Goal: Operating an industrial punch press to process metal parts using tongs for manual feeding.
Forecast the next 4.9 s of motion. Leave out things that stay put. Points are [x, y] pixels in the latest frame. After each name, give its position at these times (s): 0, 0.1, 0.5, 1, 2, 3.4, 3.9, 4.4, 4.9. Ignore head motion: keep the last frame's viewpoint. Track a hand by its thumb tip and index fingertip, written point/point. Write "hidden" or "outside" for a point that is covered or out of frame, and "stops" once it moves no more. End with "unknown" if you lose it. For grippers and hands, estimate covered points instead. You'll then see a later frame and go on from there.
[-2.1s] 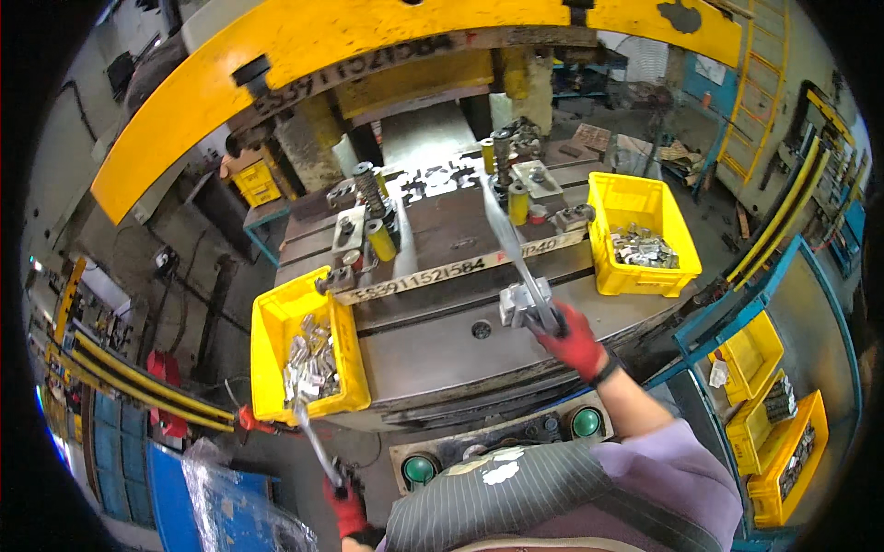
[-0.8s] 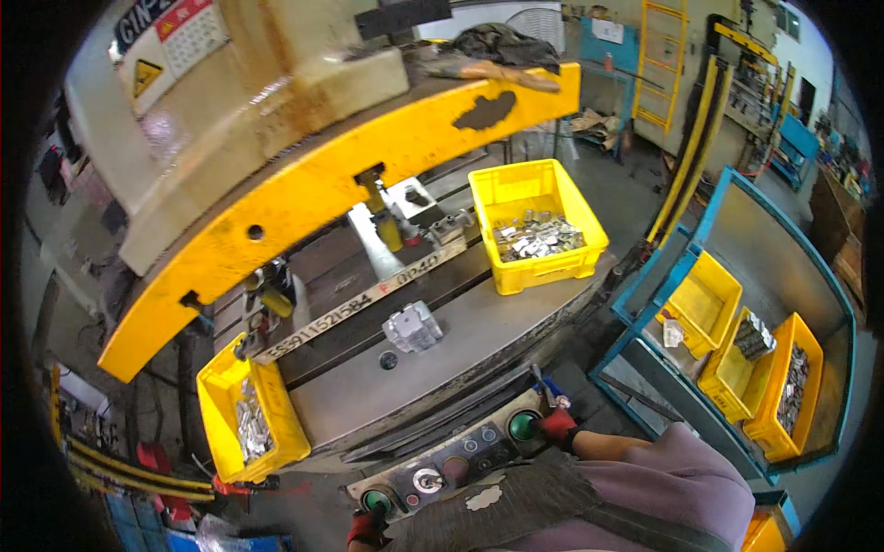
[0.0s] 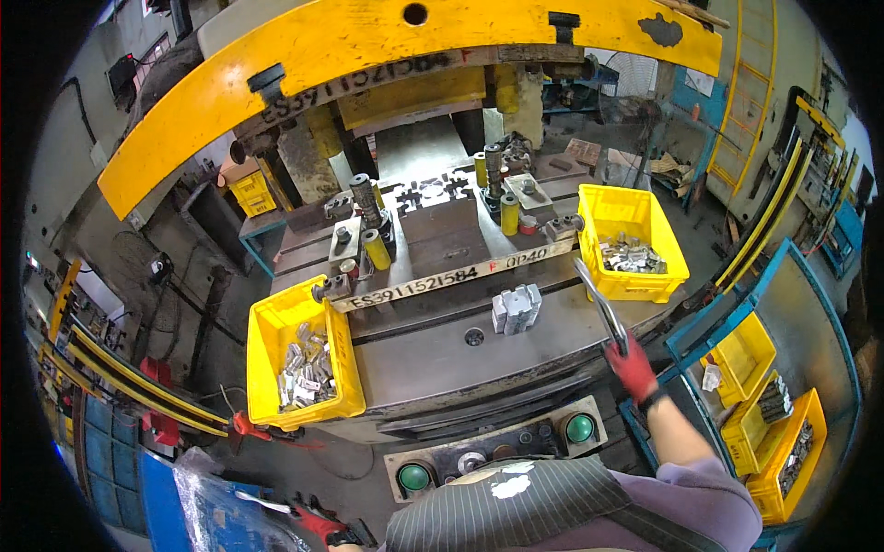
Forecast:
long metal locking tongs: [604, 310] [581, 244] [468, 188] [536, 202] [673, 260] [571, 314] [550, 278] [475, 193] [474, 207]
long metal locking tongs: [274, 505] [259, 463] [288, 407] [365, 278] [409, 186] [349, 375] [416, 338] stops
stamped metal bracket: [445, 188] [445, 188] [438, 192] [485, 175] [658, 211] hidden hidden hidden hidden
stamped metal bracket: [421, 192] [421, 192] [421, 192] [421, 192] [438, 138] hidden hidden hidden hidden
flat metal workpiece: hidden hidden hidden hidden hidden [523, 301] [499, 238] [441, 189] [443, 191]
left hand: [294, 505]/[283, 507] [289, 469]/[287, 469] [316, 450]/[303, 434] [359, 331]/[352, 305] [401, 224]/[405, 215] [362, 426]/[354, 413] [428, 382]/[419, 365] [430, 371]/[418, 362] [434, 375]/[422, 363]
right hand: [607, 352]/[616, 338] [595, 302]/[607, 280] [491, 205]/[488, 186] [569, 241]/[571, 220] [670, 310]/[683, 295] [601, 366]/[608, 339] [581, 328]/[584, 298] [497, 216]/[502, 210] [480, 216]/[480, 221]

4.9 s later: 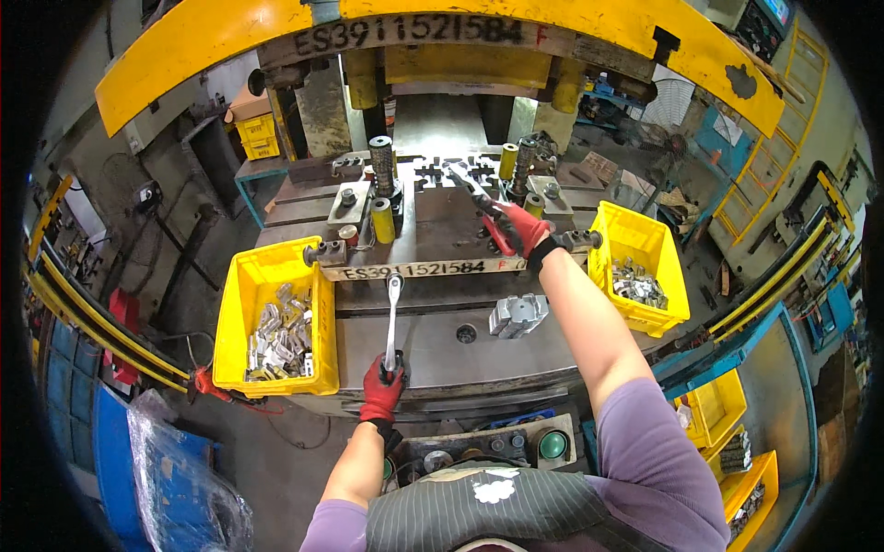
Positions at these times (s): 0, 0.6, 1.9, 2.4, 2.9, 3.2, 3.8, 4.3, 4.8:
long metal locking tongs: [478, 197] [475, 214] [575, 422] [574, 418] [624, 384] [537, 219] [520, 180] [637, 345] [665, 322]
long metal locking tongs: [392, 324] [389, 324] hidden [342, 449] [318, 479] [252, 474] [296, 331] [424, 185] [381, 249]
flat metal workpiece: [449, 172] [450, 173] [450, 173] [450, 173] [450, 173] [450, 173] [483, 138] [635, 295] [673, 288]
stamped metal bracket: hidden hidden hidden hidden [441, 172] [441, 172] [441, 172] [447, 171] [462, 196]
left hand: [401, 369]/[390, 355] [400, 370]/[387, 354] [371, 471]/[362, 470] [368, 473]/[354, 465] [338, 479]/[343, 480] [273, 472]/[273, 466] [309, 398]/[291, 371] [411, 202]/[409, 193] [356, 308]/[356, 292]
right hand: [483, 208]/[480, 213] [490, 252]/[479, 250] [555, 451]/[558, 449] [556, 450]/[558, 447] [595, 421]/[599, 419] [554, 278]/[564, 248] [539, 230]/[547, 201] [629, 397]/[643, 377] [651, 355]/[665, 343]

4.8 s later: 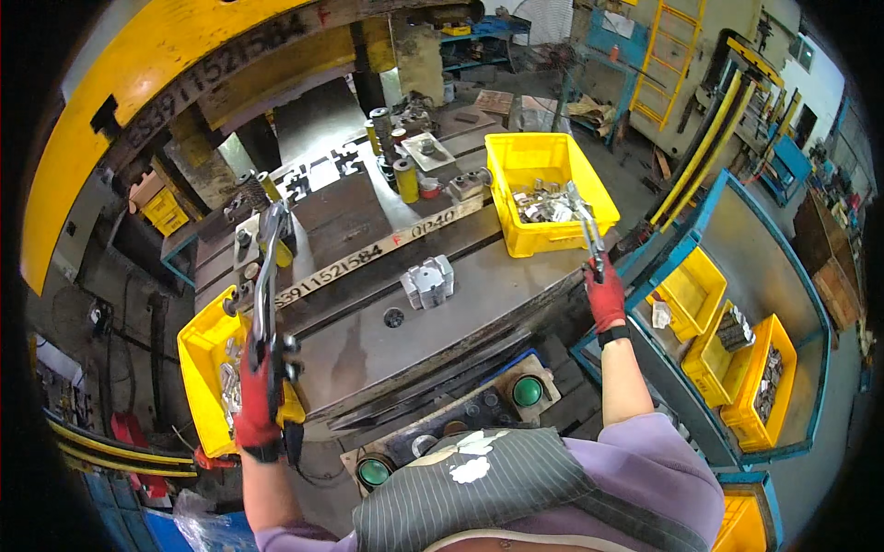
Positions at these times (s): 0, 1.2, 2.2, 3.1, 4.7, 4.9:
long metal locking tongs: [590, 232] [475, 299] [346, 180] [415, 242] [538, 354] [577, 311]
long metal locking tongs: [265, 283] [286, 375] [275, 423] hidden hidden [316, 497]
flat metal workpiece: hidden [412, 282] [318, 172] [311, 173] stops
left hand: [265, 347]/[262, 331] [318, 426]/[310, 415] [304, 458]/[307, 457] [223, 442]/[208, 441] [340, 457]/[330, 452] [343, 497]/[333, 494]
right hand: [588, 271]/[599, 253] [511, 352]/[510, 321] [355, 207]/[363, 190] [458, 302]/[463, 279] [536, 381]/[544, 376] [558, 353]/[567, 340]

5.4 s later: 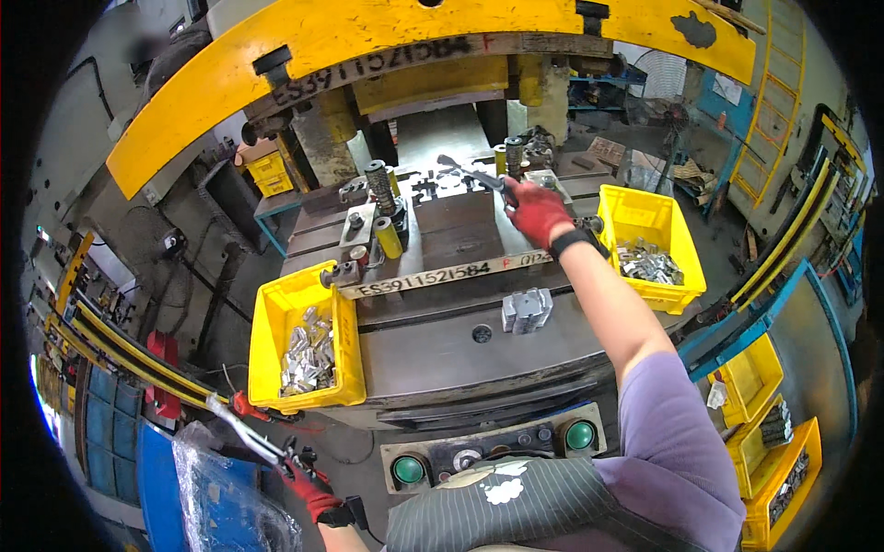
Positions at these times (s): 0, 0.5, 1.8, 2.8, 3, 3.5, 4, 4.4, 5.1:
long metal locking tongs: [481, 177] [510, 169] [677, 284] [674, 275] [661, 270] [653, 278] [627, 291] [565, 333] [472, 194]
long metal locking tongs: [251, 436] [352, 271] [277, 377] [299, 387] [281, 378] [299, 385] [283, 382] [315, 369] [333, 378]
flat metal workpiece: [450, 181] [473, 141] [663, 240] hidden hidden hidden hidden hidden hidden
stamped metal bracket: [434, 184] [434, 184] [274, 326] [293, 343] [270, 325] [291, 343] hidden hidden hidden
flat metal workpiece: hidden hidden hidden hidden hidden hidden hidden [528, 301] [447, 180]
left hand: [287, 456]/[290, 453] [346, 322]/[343, 300] [290, 413]/[285, 399] [312, 425]/[298, 412] [310, 422]/[295, 408] [309, 424]/[292, 409] [308, 413]/[308, 404] [339, 410]/[335, 397] [356, 421]/[349, 406]
right hand: [514, 211]/[512, 185] [532, 209]/[535, 194] [663, 321]/[673, 313] [658, 326]/[668, 315] [647, 326]/[651, 317] [640, 332]/[644, 323] [626, 350]/[631, 341] [587, 381]/[594, 350] [480, 222]/[490, 207]

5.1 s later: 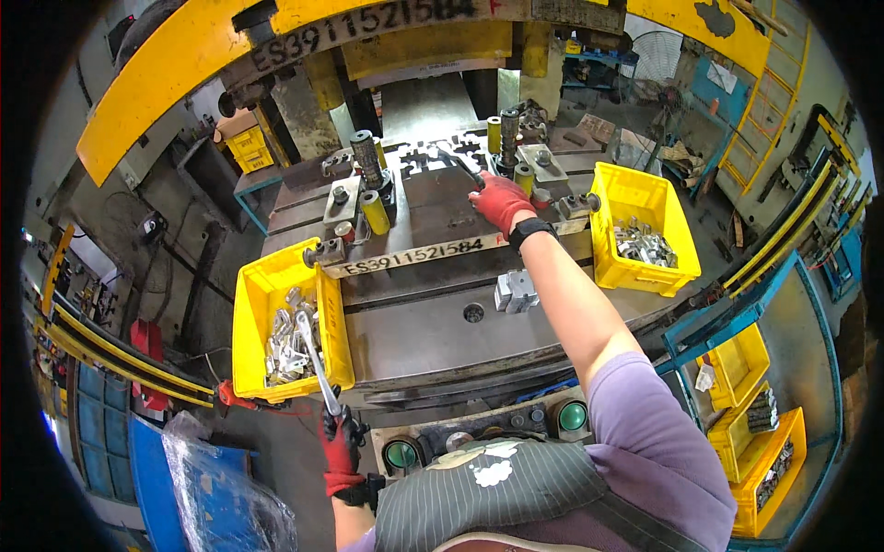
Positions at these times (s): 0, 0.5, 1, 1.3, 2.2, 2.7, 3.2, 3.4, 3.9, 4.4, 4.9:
long metal locking tongs: [463, 167] [461, 178] [555, 298] [613, 399] [593, 385] [617, 379] [470, 156] [468, 151] [557, 227] [657, 309] [672, 275]
long metal locking tongs: [318, 366] [314, 357] [261, 448] [347, 469] [350, 470] [351, 470] [257, 472] [254, 427] [391, 210] [415, 135] [319, 312]
flat metal workpiece: [435, 152] [435, 151] [438, 152] [438, 152] [438, 152] [438, 152] [438, 152] [445, 150] [518, 173] [644, 251] [668, 234]
stamped metal bracket: hidden hidden hidden hidden hidden [423, 155] [423, 155] [423, 155] [423, 155] [441, 109] [338, 249]
left hand: [344, 411]/[336, 394] [343, 402]/[333, 384] [301, 470]/[288, 468] [358, 467]/[366, 469] [392, 457]/[380, 452] [366, 464]/[372, 469] [277, 478]/[287, 461] [281, 453]/[290, 451] [391, 245]/[383, 221] [407, 172]/[408, 165] [328, 358]/[327, 350]
right hand: [470, 196]/[480, 180] [464, 176]/[464, 191] [562, 338]/[571, 314] [597, 416]/[602, 410] [581, 412]/[584, 406] [594, 412]/[604, 403] [509, 198]/[508, 171] [491, 179]/[489, 164] [577, 292]/[584, 263] [649, 366]/[665, 344] [658, 311]/[672, 299]

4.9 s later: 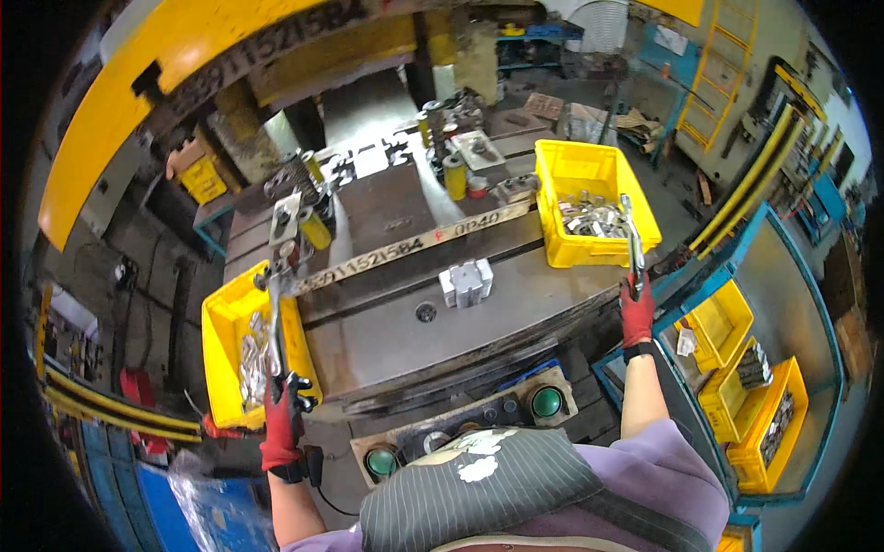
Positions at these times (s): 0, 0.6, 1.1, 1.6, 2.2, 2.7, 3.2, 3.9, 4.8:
long metal locking tongs: [634, 246] [589, 222] [557, 260] [503, 304] [404, 183] [401, 167] [391, 188] [568, 377] [571, 364]
long metal locking tongs: [276, 331] [261, 412] [254, 409] [268, 393] [301, 379] [301, 385] [297, 389] hidden [351, 443]
stamped metal bracket: [279, 269] [239, 371] hidden hidden hidden hidden hidden hidden hidden
flat metal workpiece: hidden hidden hidden [473, 271] [372, 154] [385, 148] [376, 156] [374, 157] hidden
left hand: [291, 375]/[290, 367] [286, 440]/[281, 435] [281, 436]/[284, 436] [297, 430]/[301, 425] [330, 421]/[326, 416] [329, 425]/[328, 419] [328, 433]/[319, 425] [374, 472]/[365, 466] [378, 459]/[370, 458]
right hand: [624, 284]/[638, 270] [592, 293]/[598, 272] [572, 335]/[587, 302] [530, 361]/[536, 327] [435, 225]/[439, 197] [404, 178]/[405, 178] [394, 185]/[392, 198] [573, 403]/[574, 389] [561, 392]/[565, 394]

